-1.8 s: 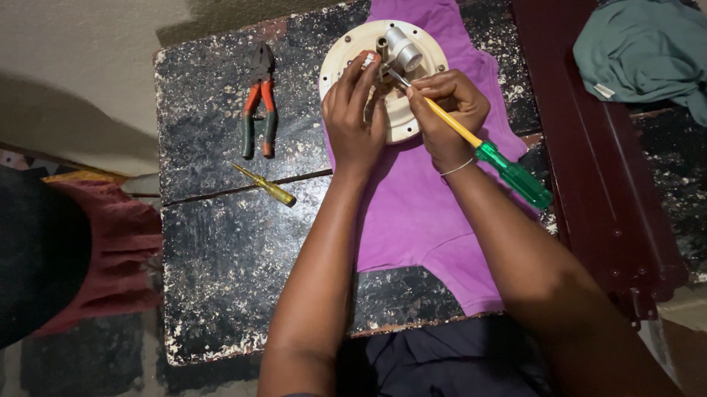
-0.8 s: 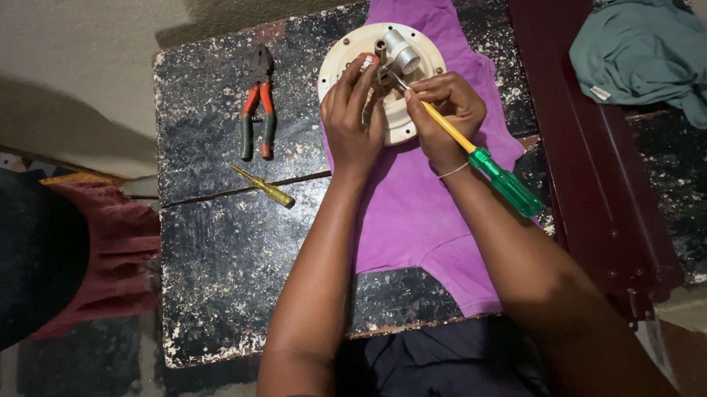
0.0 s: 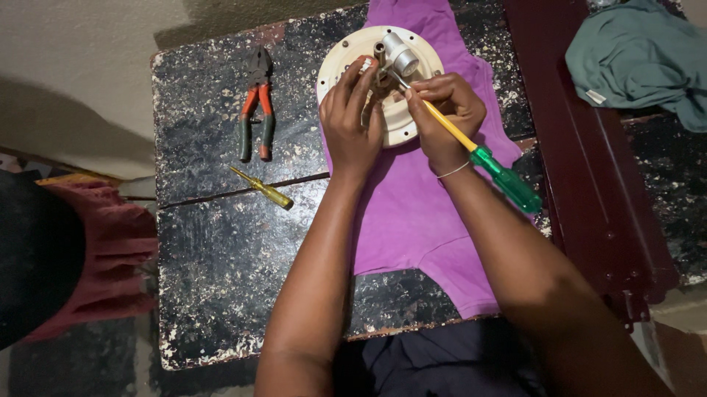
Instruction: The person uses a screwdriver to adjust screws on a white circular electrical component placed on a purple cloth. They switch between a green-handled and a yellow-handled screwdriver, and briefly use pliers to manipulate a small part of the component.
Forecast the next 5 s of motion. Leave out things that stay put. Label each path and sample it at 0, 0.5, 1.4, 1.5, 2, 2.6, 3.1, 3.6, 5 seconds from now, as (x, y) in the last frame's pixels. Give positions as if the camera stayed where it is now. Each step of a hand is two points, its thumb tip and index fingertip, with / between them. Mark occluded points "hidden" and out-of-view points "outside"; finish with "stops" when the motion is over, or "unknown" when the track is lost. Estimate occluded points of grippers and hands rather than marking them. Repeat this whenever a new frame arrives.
green-handled screwdriver with yellow shaft: (471, 146) (470, 145) (471, 145) (470, 146) (470, 151) (464, 156) (463, 156) (461, 158) (452, 161)
right hand: (411, 91)/(422, 99) (410, 93)/(421, 98) (408, 91)/(419, 95) (408, 90)/(419, 94) (412, 91)/(423, 100) (407, 95)/(421, 103) (405, 95)/(419, 103) (405, 97)/(414, 95) (401, 102)/(403, 98)

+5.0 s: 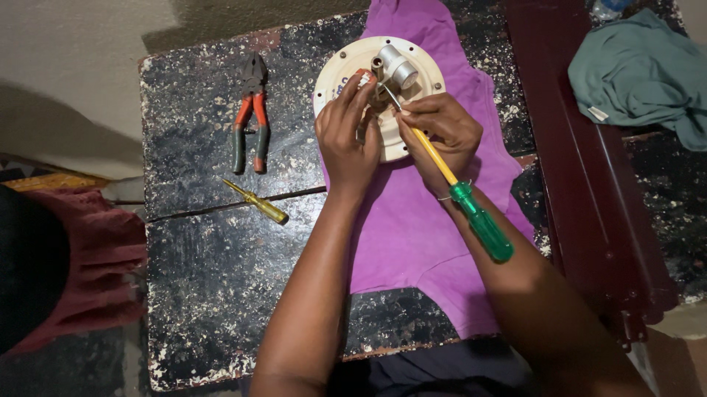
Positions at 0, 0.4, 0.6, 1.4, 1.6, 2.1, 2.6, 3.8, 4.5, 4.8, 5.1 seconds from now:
green-handled screwdriver with yellow shaft: (453, 181) (459, 175) (466, 162) (470, 158) (454, 168) (458, 189) (456, 182) (451, 184) (445, 184) (439, 185) (438, 185)
left hand: (370, 120)/(371, 79) (369, 119)/(370, 81) (369, 120)/(373, 81) (382, 117)/(378, 113) (365, 113)/(361, 104) (380, 109)/(358, 73) (375, 109)/(357, 74) stops
right hand: (399, 118)/(402, 114) (401, 129)/(398, 125) (412, 126)/(406, 130) (403, 116)/(403, 117) (387, 132)/(388, 128) (406, 129)/(418, 132) (406, 123)/(416, 125) (405, 126)/(413, 126) (398, 117)/(405, 121) (393, 121)/(399, 120) (393, 120)/(397, 119)

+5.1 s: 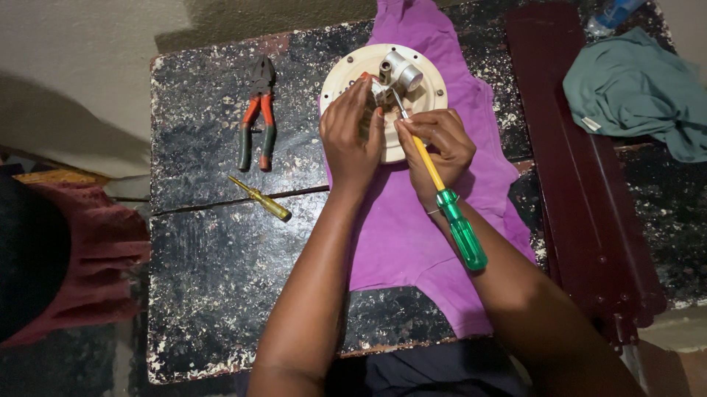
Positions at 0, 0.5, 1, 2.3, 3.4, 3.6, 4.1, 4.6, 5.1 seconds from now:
green-handled screwdriver with yellow shaft: (440, 186) (456, 180) (469, 169) (463, 177) (463, 172) (460, 174) (470, 172) (469, 174) (462, 162)
left hand: (379, 112)/(367, 79) (381, 111)/(367, 78) (379, 112)/(366, 79) (379, 112)/(367, 78) (378, 111)/(365, 79) (378, 111)/(365, 78) (379, 111)/(367, 79) (391, 114)/(383, 82) (374, 116)/(373, 105)
right hand: (399, 123)/(403, 122) (406, 138)/(407, 129) (406, 127)/(406, 120) (412, 117)/(421, 119) (409, 119)/(412, 115) (408, 124)/(410, 118) (416, 122)/(412, 122) (422, 127)/(418, 140) (419, 139)/(441, 114)

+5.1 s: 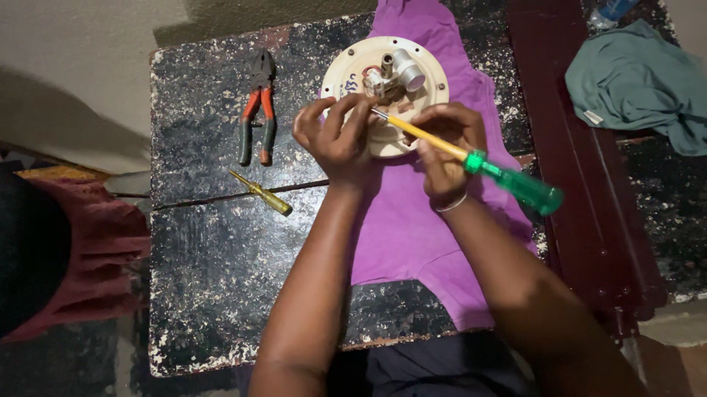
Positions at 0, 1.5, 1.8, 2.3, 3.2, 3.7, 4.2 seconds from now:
green-handled screwdriver with yellow shaft: (464, 156) (469, 143) (479, 141) (498, 141) (471, 173) (471, 169) (475, 166)
left hand: (375, 109)/(374, 98) (382, 101)/(371, 74) (381, 103)/(370, 74) (378, 105)/(367, 78) (385, 104)/(373, 75) (382, 107)/(372, 78) (382, 107)/(368, 80)
right hand: (421, 132)/(443, 107) (451, 131)/(475, 132) (460, 124)/(485, 125) (466, 126)/(471, 121) (411, 115)/(410, 107) (412, 113)/(412, 109) (413, 110)/(413, 104)

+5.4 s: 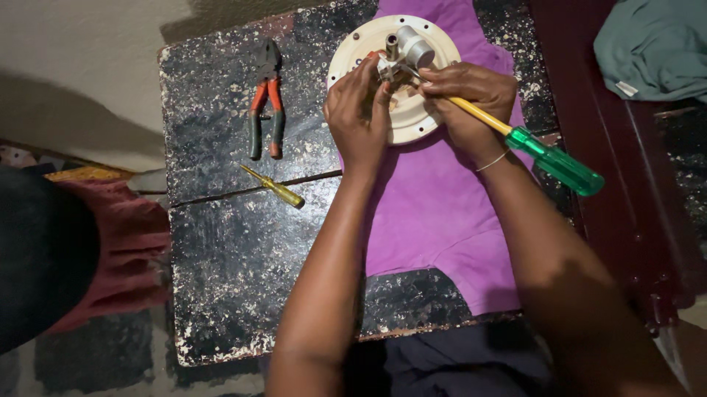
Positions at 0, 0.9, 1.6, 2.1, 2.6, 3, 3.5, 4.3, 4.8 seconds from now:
green-handled screwdriver with yellow shaft: (506, 130) (505, 137) (527, 98) (479, 162) (482, 144) (483, 144) (484, 145) (505, 127) (509, 123)
left hand: (389, 86)/(376, 57) (412, 98)/(408, 78) (407, 87)/(397, 66) (394, 83)/(384, 49) (398, 81)/(391, 55) (398, 80)/(390, 54) stops
right hand: (424, 91)/(426, 85) (418, 92)/(419, 97) (527, 86)/(523, 76) (474, 157)/(479, 152) (479, 162)/(482, 146) (481, 165)/(483, 148) (485, 166)/(486, 146) (495, 128)/(490, 124) (489, 120)/(484, 123)

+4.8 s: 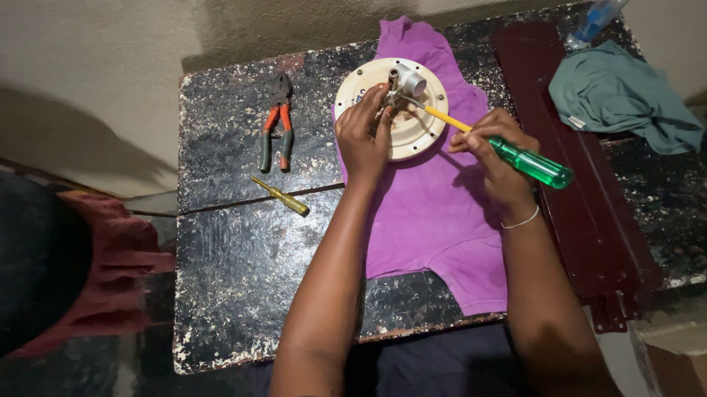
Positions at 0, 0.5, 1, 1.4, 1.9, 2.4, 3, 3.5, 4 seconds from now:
green-handled screwdriver with yellow shaft: (484, 138) (475, 144) (472, 146) (471, 147) (476, 152) (485, 150) (481, 152) (477, 151) (478, 146)
left hand: (391, 109)/(386, 88) (419, 133)/(415, 99) (439, 140)/(427, 100) (417, 126)/(417, 99) (411, 119)/(379, 81) (396, 110)/(389, 86) stops
right hand: (470, 135)/(465, 139) (452, 153)/(453, 144) (449, 158)/(450, 150) (459, 153)/(466, 135) (474, 143)/(479, 143) (493, 144)/(493, 149) (486, 143)/(486, 149) (482, 142)/(482, 147) (475, 142)/(477, 143)

